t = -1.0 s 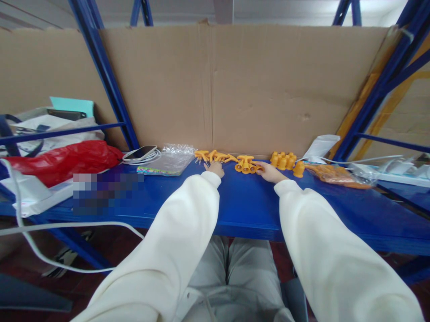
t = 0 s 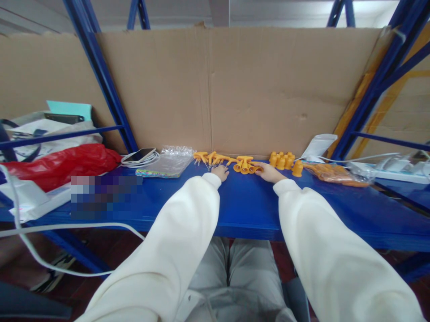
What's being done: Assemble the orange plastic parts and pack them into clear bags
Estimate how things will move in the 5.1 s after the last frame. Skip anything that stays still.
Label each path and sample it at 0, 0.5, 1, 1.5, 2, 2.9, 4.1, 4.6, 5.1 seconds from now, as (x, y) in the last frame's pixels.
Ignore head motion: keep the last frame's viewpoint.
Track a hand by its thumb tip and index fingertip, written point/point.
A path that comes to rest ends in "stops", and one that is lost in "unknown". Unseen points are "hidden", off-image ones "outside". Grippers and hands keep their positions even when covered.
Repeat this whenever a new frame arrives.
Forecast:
orange T-handle with metal screw: (229, 161) (228, 161) (224, 167) (223, 170) (224, 167) stops
left hand: (227, 172)/(229, 171) (221, 161)/(226, 163) (219, 151)/(223, 153) (224, 156)/(225, 158) (227, 163)/(225, 166) (226, 170)/(225, 171) stops
right hand: (255, 172)/(250, 166) (255, 172)/(250, 166) (255, 171)/(249, 165) (256, 170)/(251, 163) (256, 170)/(252, 164) (274, 165)/(274, 158) (279, 162)/(276, 158) (266, 170)/(270, 161) (264, 170)/(264, 167)

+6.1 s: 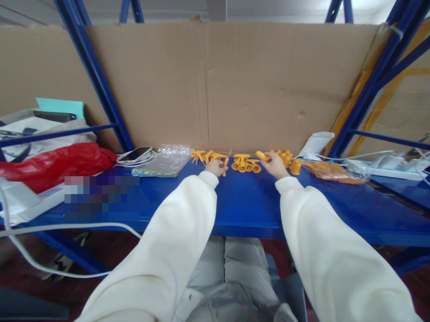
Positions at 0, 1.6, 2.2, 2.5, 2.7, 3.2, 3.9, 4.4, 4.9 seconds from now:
orange flared plastic tube: (262, 156) (250, 156) (247, 157) (245, 157) stops
left hand: (226, 168)/(225, 168) (221, 164)/(224, 158) (229, 163)/(230, 158) (228, 163)/(229, 158) (227, 163)/(228, 158) (227, 161)/(229, 156) stops
right hand: (262, 160)/(261, 153) (251, 160)/(248, 150) (249, 160)/(248, 150) (248, 161)/(247, 150) (247, 161)/(247, 152) (246, 160)/(248, 157) (246, 159)/(247, 154) (248, 152)/(250, 159) (247, 153)/(252, 160)

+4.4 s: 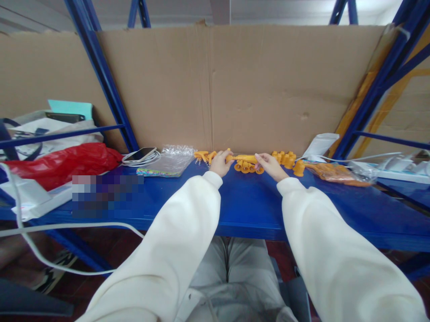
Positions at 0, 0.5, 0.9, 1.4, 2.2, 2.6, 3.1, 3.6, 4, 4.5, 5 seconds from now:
orange T-handle with metal screw: (230, 157) (229, 157) (229, 157) (229, 157) (230, 157) (229, 157) (229, 157) (224, 157) (224, 165) (229, 163) (233, 162)
orange flared plastic tube: (247, 157) (247, 157) (246, 156) (246, 157) (247, 158) (246, 158) (247, 157) (237, 158) (233, 173) (238, 172) (239, 167)
left hand: (230, 160)/(233, 155) (230, 159)/(232, 155) (229, 159)/(231, 155) (230, 159)/(232, 156) (231, 160)/(233, 155) (230, 160)/(232, 155) (230, 159)/(233, 155) (222, 161)/(227, 157) (221, 166)/(227, 164) (242, 177)/(242, 174) (235, 166)/(237, 165)
right hand: (252, 153)/(254, 160) (251, 153)/(256, 161) (247, 159)/(250, 154) (249, 155)/(254, 161) (251, 153)/(254, 164) (249, 156)/(252, 159) (255, 149)/(253, 160) (256, 158)/(255, 158) (253, 170)/(251, 166) stops

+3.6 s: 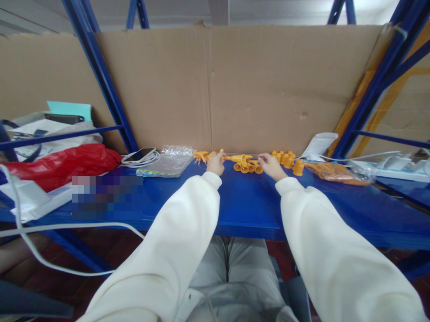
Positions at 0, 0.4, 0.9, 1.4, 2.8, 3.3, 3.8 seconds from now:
orange T-handle with metal screw: (224, 157) (224, 165) (228, 163) (233, 162) stops
orange flared plastic tube: (236, 158) (232, 173) (238, 172) (238, 167) (239, 166) (238, 165) (235, 164)
left hand: (221, 161)/(227, 157) (220, 166)/(227, 164) (241, 177)/(241, 174) (235, 166)/(236, 165) (234, 169)/(238, 161) stops
right hand: (255, 157)/(254, 158) (252, 170)/(250, 166) (256, 172)/(250, 165) (255, 172)/(249, 166) (246, 173)/(244, 166) unknown

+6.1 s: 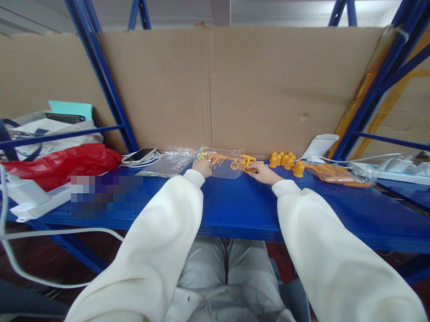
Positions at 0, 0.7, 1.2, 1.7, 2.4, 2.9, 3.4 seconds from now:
assembled orange corkscrew: (252, 169) (254, 168) (256, 164) (258, 161) (259, 160) (245, 164) (243, 166)
clear plastic bag with colorful header: (220, 163) (221, 164) (221, 167) (219, 166) (208, 171) stops
left hand: (208, 170)/(210, 171) (207, 167)/(209, 161) (215, 164)/(216, 166) (239, 177)/(246, 177) (231, 175)/(230, 176) (227, 172)/(231, 173) (228, 171)/(231, 171)
right hand: (246, 172)/(244, 171) (252, 170)/(248, 164) (253, 162)/(257, 161) (259, 162)/(260, 153) (266, 160)/(262, 152) (254, 165)/(251, 158) (252, 165)/(250, 159)

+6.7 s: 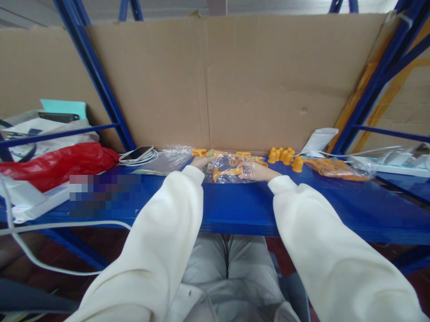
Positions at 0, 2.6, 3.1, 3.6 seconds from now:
assembled orange corkscrew: (226, 172) (218, 176) (215, 175) (213, 176)
right hand: (237, 176)/(234, 171) (232, 179)/(230, 178) (230, 178)/(225, 177) (230, 185)/(223, 183)

